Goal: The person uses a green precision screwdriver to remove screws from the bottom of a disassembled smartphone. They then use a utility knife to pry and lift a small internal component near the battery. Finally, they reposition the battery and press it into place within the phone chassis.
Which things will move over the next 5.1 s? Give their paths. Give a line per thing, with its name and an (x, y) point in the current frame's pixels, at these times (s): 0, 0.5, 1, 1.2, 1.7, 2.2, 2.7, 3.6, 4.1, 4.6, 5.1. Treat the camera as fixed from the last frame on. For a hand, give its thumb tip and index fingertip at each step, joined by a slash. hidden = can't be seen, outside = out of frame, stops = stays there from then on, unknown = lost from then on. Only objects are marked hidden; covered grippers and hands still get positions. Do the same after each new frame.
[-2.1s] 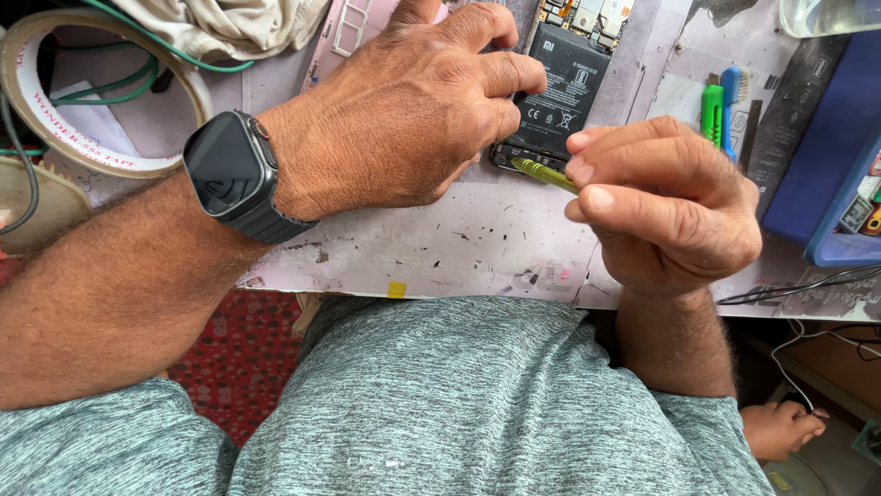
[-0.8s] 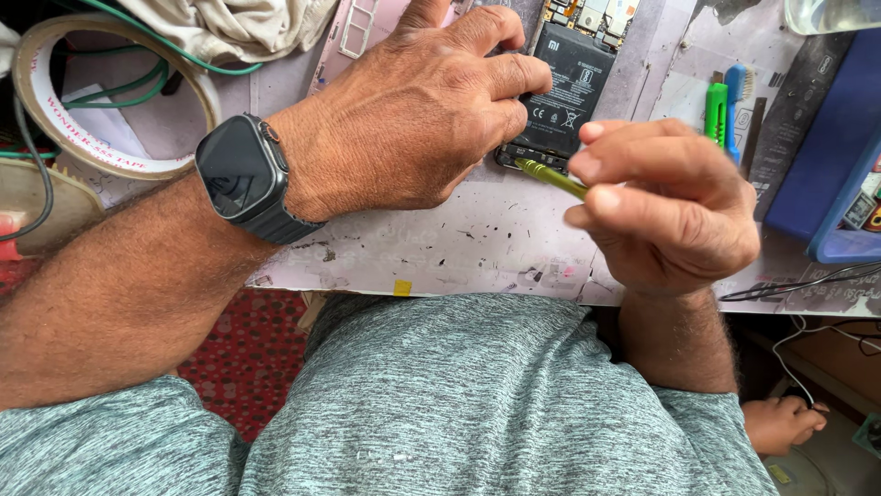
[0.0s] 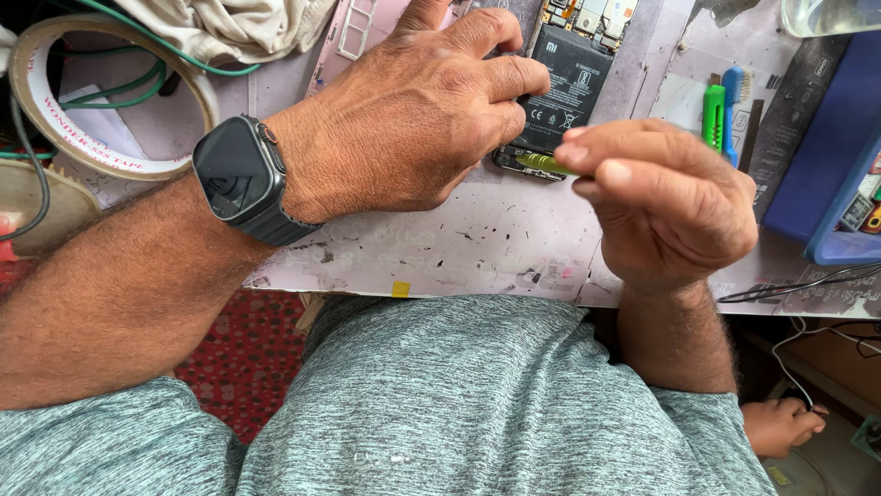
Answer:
green precision screwdriver: (562, 167) (584, 167) (580, 164) (581, 167) (612, 167) (706, 176) (660, 201) (637, 199) (627, 197) (615, 204) (613, 200)
left hand: (482, 136)/(492, 132) (482, 138)/(490, 130) (479, 140)/(494, 130) (480, 170)/(499, 139) (483, 131)/(468, 124) (411, 67)/(418, 46) (493, 163)/(497, 146) (484, 163)/(493, 153) (486, 164)/(492, 156) stops
right hand: (578, 184)/(608, 161) (614, 184)/(647, 146) (608, 180)/(642, 147) (612, 184)/(653, 148) (654, 188)/(703, 150) (755, 205)/(807, 160) (678, 225)/(763, 192) (651, 226)/(733, 190) (643, 216)/(716, 184) (623, 219)/(653, 206) (648, 220)/(670, 196)

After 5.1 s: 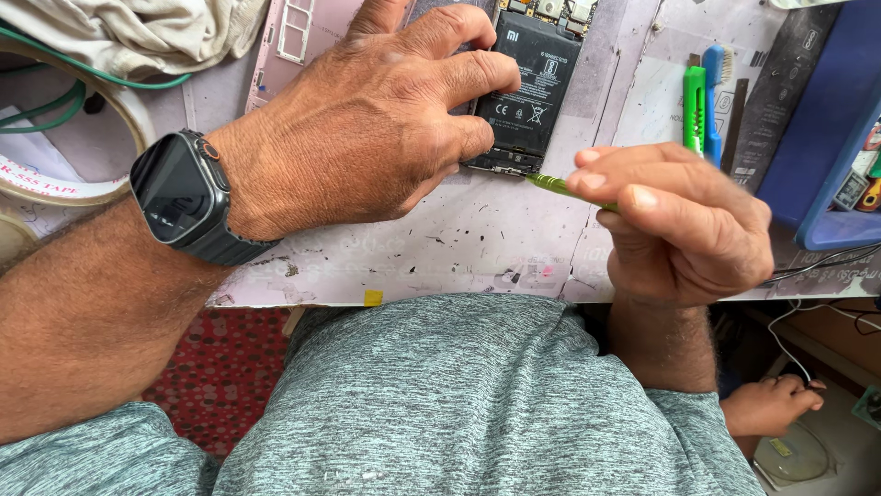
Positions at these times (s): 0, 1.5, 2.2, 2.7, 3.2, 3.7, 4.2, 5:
green precision screwdriver: (575, 192) (580, 192) (586, 196) (594, 192) (593, 198) (594, 201) (597, 197) (606, 191)
right hand: (612, 211)/(632, 185) (590, 213)/(622, 177) (598, 212)/(626, 171) (595, 211)/(638, 157) (604, 212)/(639, 150) (599, 213)/(649, 156) (599, 208)/(638, 153) (615, 197)/(651, 147)

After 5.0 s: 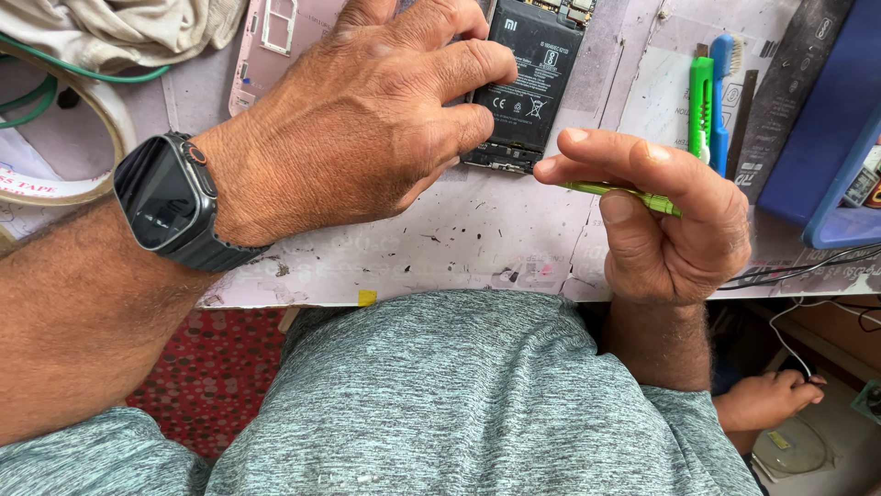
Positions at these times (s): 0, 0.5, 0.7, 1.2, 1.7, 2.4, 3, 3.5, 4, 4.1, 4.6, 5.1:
green precision screwdriver: (608, 190) (609, 190) (611, 189) (606, 191) (601, 188) (604, 183) (592, 203) (603, 206) (674, 200) (693, 218) (663, 203) (646, 195)
left hand: (455, 144)/(459, 133) (454, 131)/(477, 103) (456, 131)/(475, 102) (438, 161)/(504, 82) (407, 94)/(484, 27) (431, 121)/(470, 96) (471, 185)/(467, 157) (454, 175)/(422, 187) (324, 85)/(338, 59) (366, 77)/(388, 50) (465, 163)/(466, 164) (472, 153)/(471, 153)
right hand: (617, 196)/(656, 145) (618, 194)/(657, 142) (618, 193)/(659, 143) (615, 193)/(659, 145) (610, 189)/(655, 133) (618, 180)/(669, 127) (621, 210)/(673, 156) (636, 213)/(698, 158) (711, 218)/(786, 154) (735, 234)/(812, 166) (690, 237)/(745, 170) (667, 225)/(710, 166)

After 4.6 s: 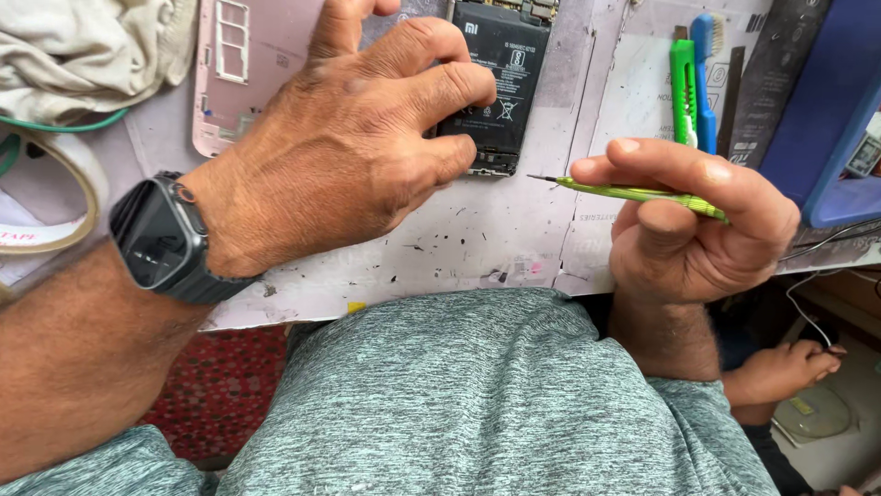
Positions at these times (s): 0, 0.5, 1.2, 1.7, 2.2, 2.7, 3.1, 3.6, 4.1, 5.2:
green precision screwdriver: (633, 194) (615, 187) (579, 220) (564, 216) (578, 210) (576, 215) (576, 217) (577, 214) stops
left hand: (434, 166)/(435, 167) (439, 155)/(439, 155) (429, 161)/(438, 147) (421, 140)/(492, 81) (409, 138)/(497, 55) (404, 138)/(490, 59) (409, 138)/(493, 59) (406, 140)/(497, 62) (408, 137)/(487, 63) (409, 135)/(480, 68)
right hand: (662, 228)/(713, 155) (639, 216)/(677, 154) (541, 229)/(615, 199) (580, 227)/(598, 192) (593, 228)/(621, 177) (572, 245)/(613, 206) (553, 239)/(608, 204) (559, 237)/(619, 214) (561, 238)/(614, 214) (589, 238)/(634, 196)

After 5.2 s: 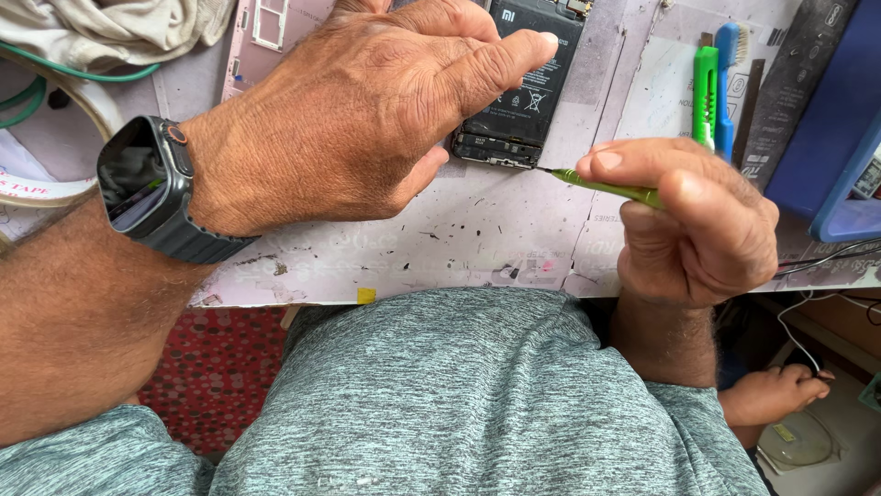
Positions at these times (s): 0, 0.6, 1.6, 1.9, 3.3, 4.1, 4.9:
green precision screwdriver: (619, 190) (606, 208) (613, 198) stops
left hand: (442, 112)/(525, 42) (450, 109)/(528, 43) (434, 122)/(534, 53) (434, 128)/(532, 56) (444, 140)/(527, 59) (445, 140)/(524, 63) (440, 137)/(518, 63)
right hand: (622, 221)/(676, 174) (585, 239)/(643, 214) (616, 222)/(671, 161) (610, 225)/(659, 172) (612, 211)/(669, 162) (600, 210)/(640, 169) (598, 209)/(641, 171)

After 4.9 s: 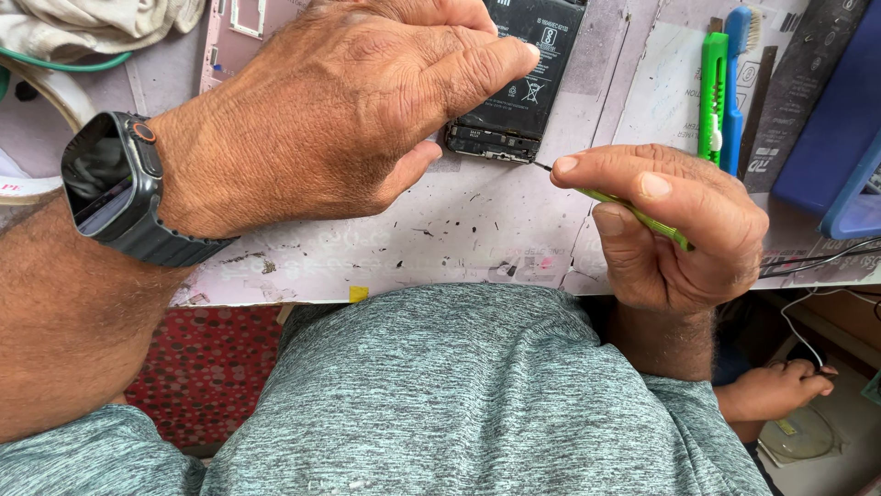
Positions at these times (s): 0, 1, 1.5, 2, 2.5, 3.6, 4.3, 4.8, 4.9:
green precision screwdriver: (617, 203) (616, 203) (617, 204) (617, 202) (619, 199) (637, 189) (655, 191) (634, 200) (636, 198)
left hand: (435, 130)/(517, 50) (438, 137)/(515, 54) (442, 130)/(523, 53) (443, 134)/(522, 54) (443, 131)/(526, 47) (434, 136)/(523, 54) (435, 133)/(514, 66) (491, 193)/(459, 178) (490, 169)/(450, 176)
right hand: (601, 208)/(648, 169) (592, 199)/(646, 163) (592, 199)/(650, 160) (593, 201)/(654, 159) (592, 197)/(650, 153) (620, 190)/(717, 140) (645, 208)/(759, 145) (634, 221)/(758, 150) (637, 216)/(765, 146)

